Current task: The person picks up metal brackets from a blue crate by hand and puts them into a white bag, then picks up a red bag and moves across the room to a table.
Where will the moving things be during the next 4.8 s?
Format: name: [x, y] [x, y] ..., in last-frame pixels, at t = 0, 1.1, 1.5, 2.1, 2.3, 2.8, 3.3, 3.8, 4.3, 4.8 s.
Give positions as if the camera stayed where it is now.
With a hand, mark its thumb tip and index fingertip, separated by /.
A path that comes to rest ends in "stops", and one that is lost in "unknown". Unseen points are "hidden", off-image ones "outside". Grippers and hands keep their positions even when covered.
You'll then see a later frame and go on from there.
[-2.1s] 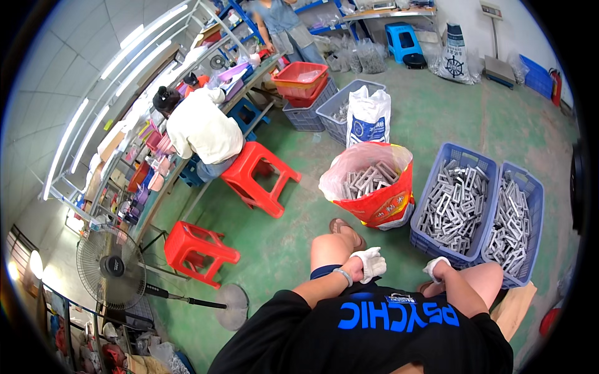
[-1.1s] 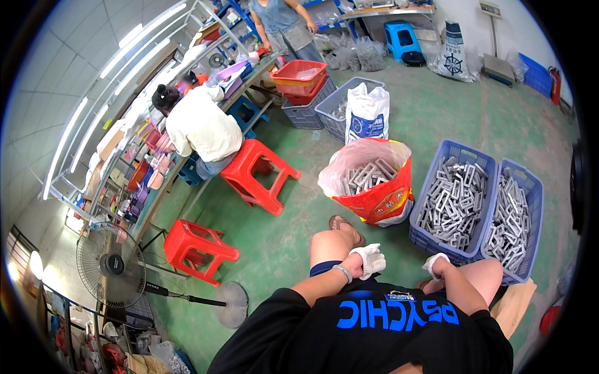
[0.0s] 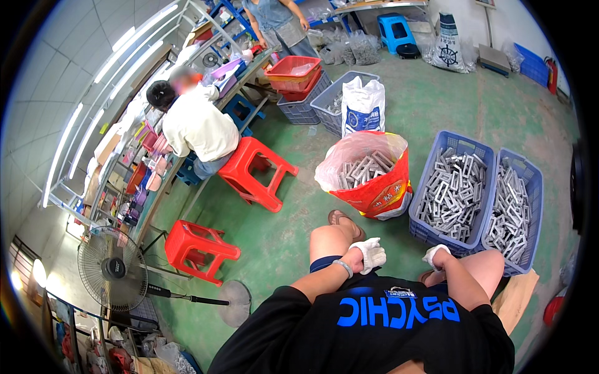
left hand: [377, 240]/[380, 245] [393, 222]/[396, 227] [404, 254]/[403, 257] [398, 242]/[393, 233] [399, 240]/[403, 227] [399, 224]/[392, 225] [410, 229]/[412, 228] [404, 220]/[411, 223] [400, 252]/[401, 246] [402, 229]/[393, 218]
right hand: [425, 265]/[427, 261] [445, 205]/[439, 208] [437, 234]/[439, 241] [404, 249]/[405, 256] [399, 244]/[396, 250] [400, 242]/[398, 244] [400, 240]/[402, 239] [402, 237]/[407, 233] [400, 247]/[404, 245] [399, 229]/[403, 228]

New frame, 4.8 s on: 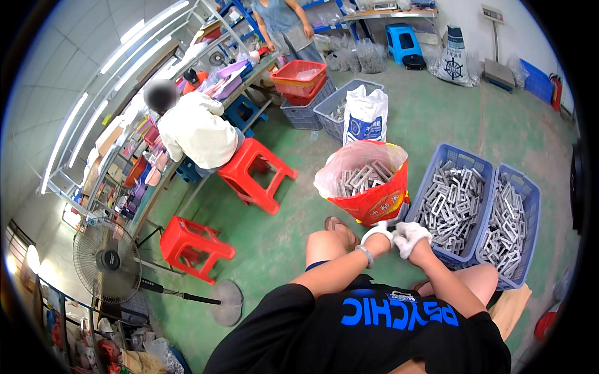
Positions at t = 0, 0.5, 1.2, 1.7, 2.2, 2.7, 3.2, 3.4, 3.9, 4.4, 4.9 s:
left hand: [399, 238]/[390, 227] [405, 217]/[413, 219] [406, 217]/[408, 218] [393, 204]/[399, 206] [384, 194]/[395, 196] [388, 193]/[398, 191] [393, 196]/[398, 195] [392, 205]/[395, 204] [399, 211]/[394, 209] [406, 214]/[400, 208] [391, 220]/[389, 220]
right hand: [395, 238]/[399, 237] [394, 237]/[396, 234] [397, 241]/[402, 237] [390, 250]/[390, 248] [394, 237]/[396, 237] [395, 234]/[398, 233] [395, 238]/[398, 235] [389, 244]/[392, 236] [388, 249]/[390, 242] [388, 245]/[390, 237] [397, 254]/[399, 251]

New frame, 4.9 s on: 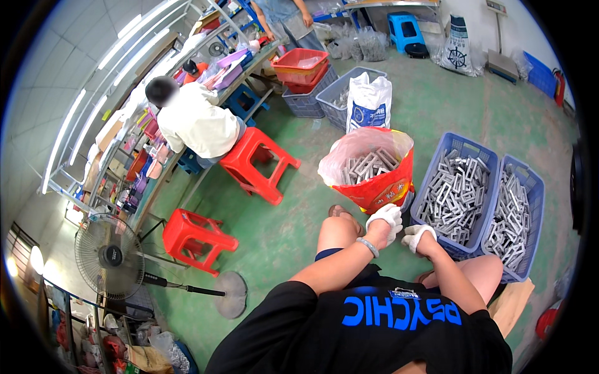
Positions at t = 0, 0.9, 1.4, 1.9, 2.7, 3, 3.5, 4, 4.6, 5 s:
bunch of metal brackets: hidden hidden hidden hidden hidden hidden hidden [448, 194] [440, 208] [439, 202]
left hand: [398, 208]/[396, 208] [398, 241]/[396, 237] [416, 239]/[413, 237] [424, 234]/[422, 235] [424, 242]/[423, 244] [423, 243]/[425, 246] [422, 238]/[420, 240] [417, 202]/[416, 197] [433, 210]/[435, 197] [421, 208]/[423, 188]
right hand: [404, 243]/[405, 240] [448, 233]/[450, 230] [446, 193]/[454, 195] [450, 187]/[455, 185] [451, 197]/[452, 197] [455, 203]/[456, 201] [452, 205]/[449, 205] [454, 193]/[454, 188] [454, 217]/[460, 186] [455, 223]/[467, 177]

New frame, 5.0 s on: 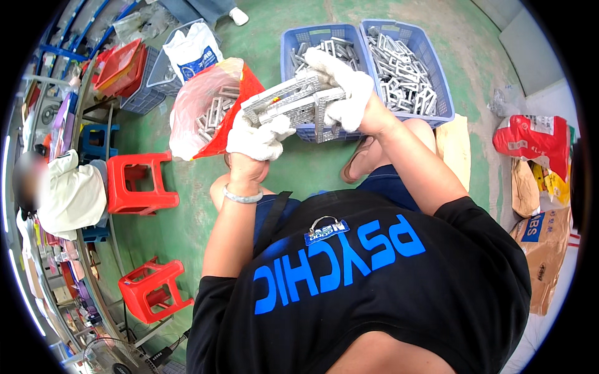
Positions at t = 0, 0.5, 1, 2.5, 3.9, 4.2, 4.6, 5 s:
red and yellow woven sack: [214, 109] [214, 109] [214, 109] [214, 109] [228, 122] [232, 131] [254, 126] [240, 126]
left hand: [278, 123]/[270, 102] [283, 117]/[275, 92] [265, 95]/[280, 94] [282, 117]/[282, 107] [198, 153]/[183, 164] [211, 169]/[216, 164] [217, 152]/[227, 158] [214, 160]/[219, 159]
right hand: [329, 112]/[313, 57] [343, 105]/[327, 49] [336, 72]/[314, 64] [322, 102]/[308, 66] [276, 120]/[285, 79] [245, 96]/[241, 88] [282, 92]/[282, 96] [260, 93]/[259, 96]

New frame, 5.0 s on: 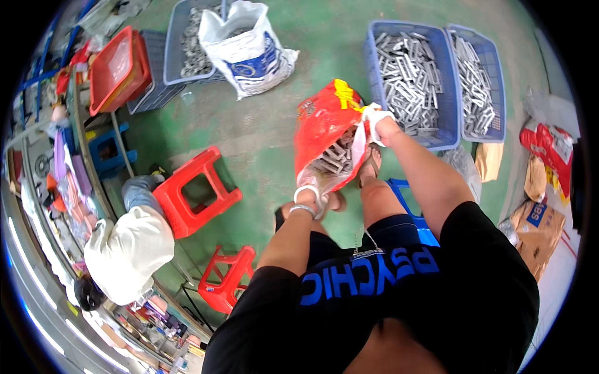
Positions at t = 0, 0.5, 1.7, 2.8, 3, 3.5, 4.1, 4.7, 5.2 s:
red and yellow woven sack: [329, 134] [322, 124] [278, 126] [277, 122] [274, 114] [308, 114] [318, 123] [333, 120] [329, 134]
left hand: [315, 179]/[320, 177] [316, 175]/[319, 187] [281, 166]/[282, 171] [238, 153]/[256, 161] [237, 139]/[263, 155] [276, 155]/[276, 157] [311, 175]/[304, 186] [324, 154]/[342, 163] [348, 184]/[350, 181]
right hand: [364, 111]/[363, 115] [369, 101]/[365, 110] [324, 92]/[320, 99] [312, 93]/[308, 99] [308, 99]/[304, 101] [282, 113]/[278, 109] [361, 112]/[356, 110] [379, 113]/[377, 116] [362, 135]/[377, 139]

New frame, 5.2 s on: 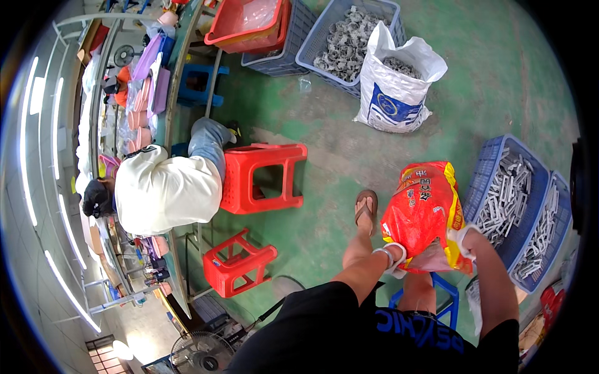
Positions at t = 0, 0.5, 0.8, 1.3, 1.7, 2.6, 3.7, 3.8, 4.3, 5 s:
red and yellow woven sack: [424, 213] [425, 214] [422, 213] [421, 209] [408, 222] [399, 260] [399, 262] [401, 258] [402, 243] [389, 265]
left hand: [405, 259]/[407, 257] [417, 251]/[413, 257] [409, 249]/[409, 251] [389, 240]/[387, 243] [370, 237]/[369, 238] [373, 246]/[368, 250] [371, 265]/[370, 255] [370, 261]/[370, 237] [390, 208]/[396, 195] [388, 224]/[386, 229]
right hand: [448, 233]/[455, 243] [443, 244]/[438, 243] [444, 253]/[443, 253] [427, 238]/[425, 241] [398, 248]/[398, 246] [403, 287]/[404, 281] [410, 286]/[415, 281] [409, 284]/[410, 281] [390, 272]/[390, 268] [363, 285]/[363, 281]

